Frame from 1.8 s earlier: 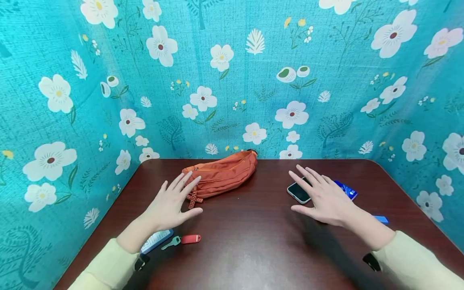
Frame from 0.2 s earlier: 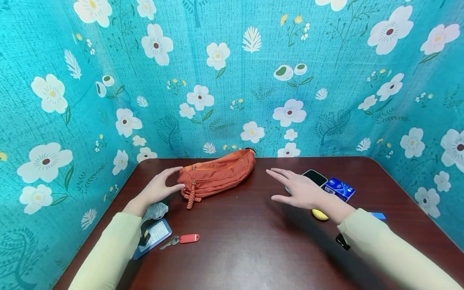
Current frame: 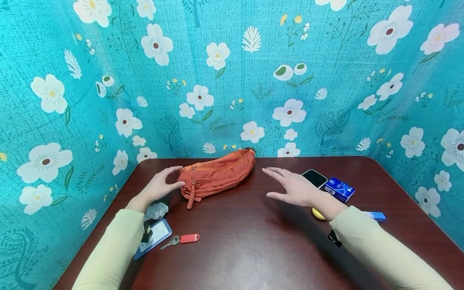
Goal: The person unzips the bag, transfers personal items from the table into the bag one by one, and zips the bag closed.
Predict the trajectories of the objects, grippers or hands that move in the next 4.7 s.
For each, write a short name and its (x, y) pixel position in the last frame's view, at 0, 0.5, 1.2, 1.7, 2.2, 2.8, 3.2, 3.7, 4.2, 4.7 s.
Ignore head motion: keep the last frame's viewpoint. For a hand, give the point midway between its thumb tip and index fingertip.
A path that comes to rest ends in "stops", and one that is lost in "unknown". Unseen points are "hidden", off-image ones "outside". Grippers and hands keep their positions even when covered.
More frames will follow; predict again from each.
left hand: (186, 175) (188, 173) (189, 175) (189, 177) (189, 178) (189, 180) (189, 181) (189, 182) stops
right hand: (269, 183) (261, 183) (256, 179) (255, 171) (254, 166) (254, 164) (254, 167) (256, 171) (258, 173) (260, 175)

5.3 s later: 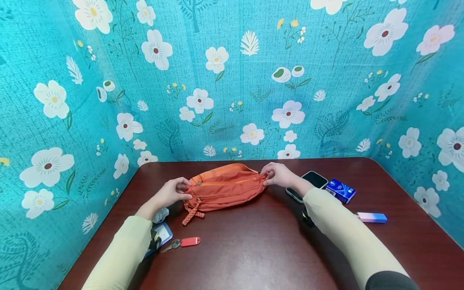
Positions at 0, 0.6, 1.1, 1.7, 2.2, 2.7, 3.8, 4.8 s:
orange zippered waist bag: (226, 188) (236, 195) (245, 201) (251, 204) stops
left hand: (195, 192) (204, 200) (218, 212) (230, 227) stops
right hand: (265, 180) (278, 188) (284, 183) (282, 179) (279, 177) (260, 186) (238, 212) (237, 214)

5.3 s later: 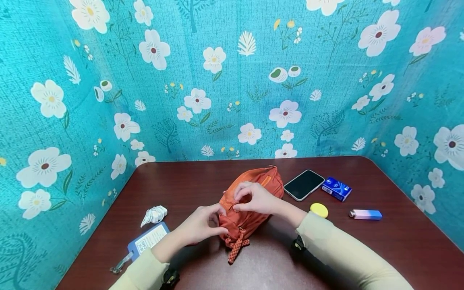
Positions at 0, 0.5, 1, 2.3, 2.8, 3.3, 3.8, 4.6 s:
left hand: (231, 227) (231, 227) (231, 226) (230, 230) (231, 234) (231, 238) (229, 220) (246, 192)
right hand: (237, 207) (239, 206) (241, 205) (258, 183) (270, 171) (270, 167) stops

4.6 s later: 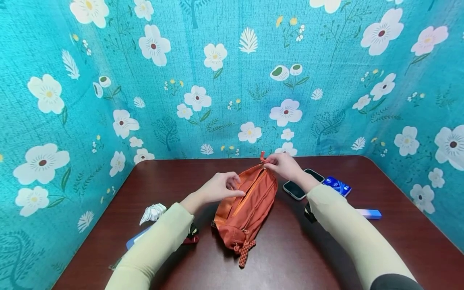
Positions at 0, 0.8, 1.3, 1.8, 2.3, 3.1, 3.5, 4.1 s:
right hand: (269, 166) (275, 168) (264, 181) (257, 187) (260, 188) (255, 197) (256, 200) (261, 198)

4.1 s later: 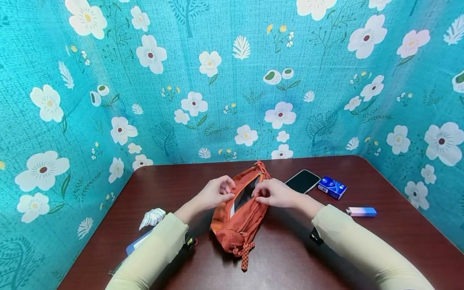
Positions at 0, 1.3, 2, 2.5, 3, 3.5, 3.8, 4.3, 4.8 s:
left hand: (238, 193) (232, 191) (227, 192) (231, 191) stops
right hand: (258, 199) (266, 193) (274, 198) (271, 198) (283, 192) (313, 201) (316, 205) (314, 209) (314, 210)

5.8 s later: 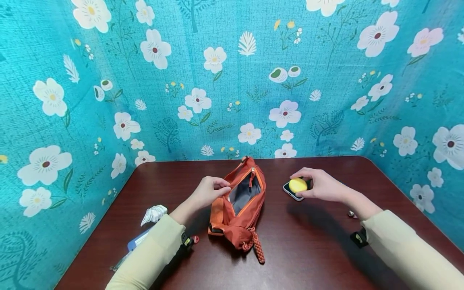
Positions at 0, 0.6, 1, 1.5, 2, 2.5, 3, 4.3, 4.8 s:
small round yellow container: (298, 185) (272, 178) (262, 178) (253, 187) (249, 192) (248, 197) (250, 199) (245, 204) (245, 204)
right hand: (298, 188) (272, 181) (262, 181) (253, 190) (250, 195) (249, 199) (250, 202) (286, 183) (316, 195)

